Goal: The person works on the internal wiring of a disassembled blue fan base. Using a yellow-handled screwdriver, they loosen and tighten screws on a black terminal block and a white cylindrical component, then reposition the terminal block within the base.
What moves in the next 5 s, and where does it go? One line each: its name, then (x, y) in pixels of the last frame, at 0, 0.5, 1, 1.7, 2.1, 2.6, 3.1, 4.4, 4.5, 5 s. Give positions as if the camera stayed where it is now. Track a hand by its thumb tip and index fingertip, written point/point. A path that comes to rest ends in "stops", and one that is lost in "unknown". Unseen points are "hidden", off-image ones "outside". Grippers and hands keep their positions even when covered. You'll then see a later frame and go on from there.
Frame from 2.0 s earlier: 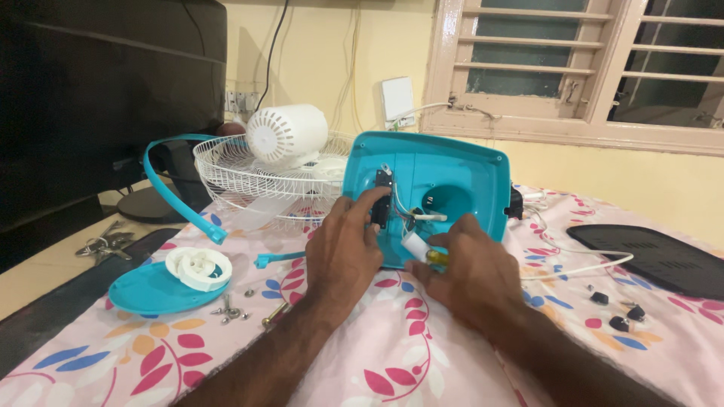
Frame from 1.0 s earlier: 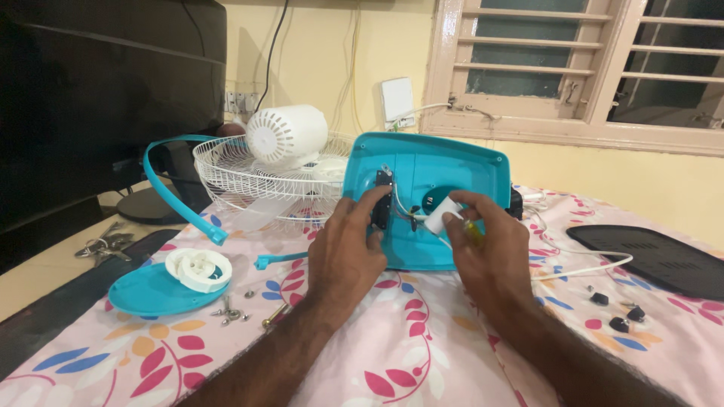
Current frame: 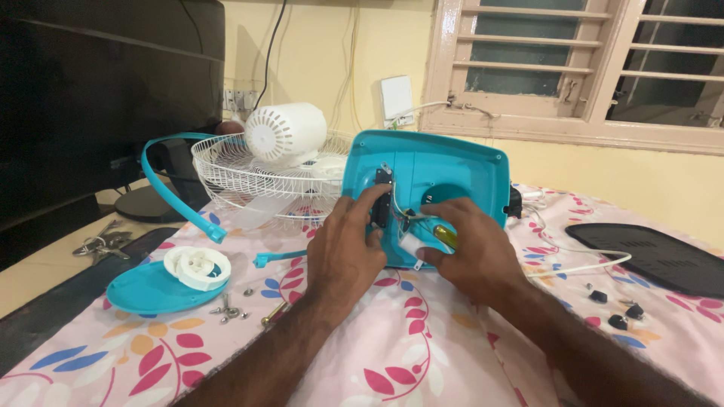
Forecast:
yellow-handled screwdriver: (445, 235) (430, 225) (429, 213) (427, 212) (451, 218) (454, 209) (443, 206) (506, 206) (510, 202) (488, 210)
white cylindrical capacitor: (413, 245) hidden hidden hidden hidden hidden (415, 197) (447, 188) (452, 187) (439, 199)
right hand: (418, 255)/(423, 210) (419, 245)/(430, 203) (406, 221)/(430, 206) (420, 218)/(416, 200) (429, 223)/(426, 213) (428, 230)/(429, 208) (421, 214)/(437, 192) (465, 185)/(462, 185) (469, 188)/(465, 184) (450, 215)/(452, 196)

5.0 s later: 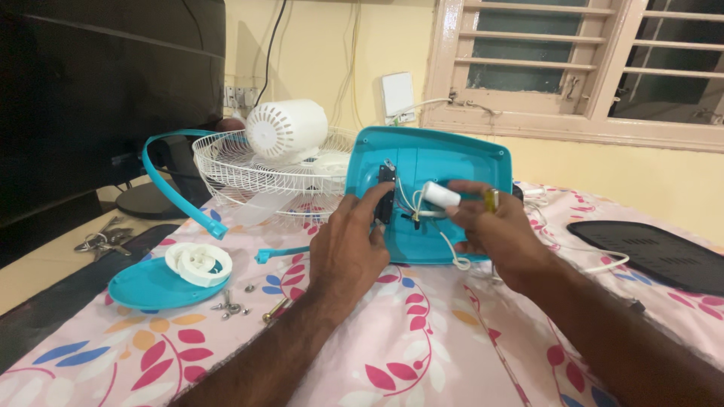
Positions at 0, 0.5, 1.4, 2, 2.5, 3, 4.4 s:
yellow-handled screwdriver: (491, 206) (477, 202) (456, 190) (468, 181) (468, 184) (469, 190) (512, 228)
white cylindrical capacitor: (441, 196) (431, 195) (424, 187) (420, 188) (416, 191) (418, 194) (430, 201)
right hand: (453, 211)/(454, 192) (428, 213)/(447, 192) (422, 185)/(429, 176) (431, 181)/(432, 173) (432, 186)/(436, 168) (433, 196)/(432, 178) (528, 177)/(500, 222)

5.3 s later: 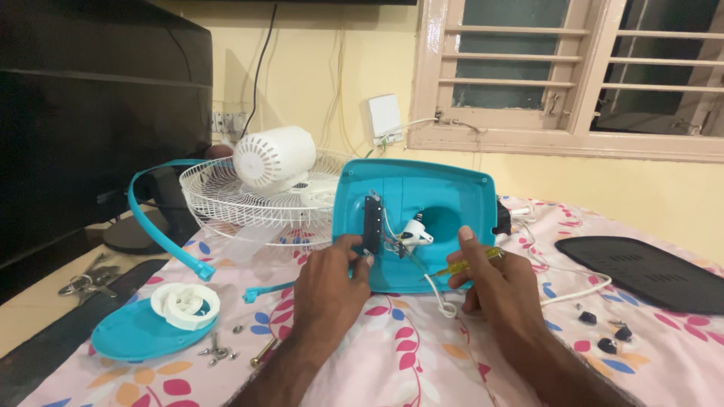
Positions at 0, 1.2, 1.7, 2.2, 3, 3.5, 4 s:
yellow-handled screwdriver: (462, 266) (442, 276) (443, 274) (452, 269) (443, 273) (439, 276) (499, 256)
left hand: (365, 259)/(359, 245) (366, 266)/(362, 248) (360, 262)/(359, 255) (359, 263)/(357, 256) (359, 264)/(357, 217) (361, 265)/(371, 213) (360, 266)/(358, 212)
right hand: (467, 236)/(452, 267) (438, 253)/(439, 284) (436, 250)/(437, 276) (445, 245)/(440, 264) (431, 252)/(429, 272) (423, 258)/(425, 276) (527, 218)/(505, 252)

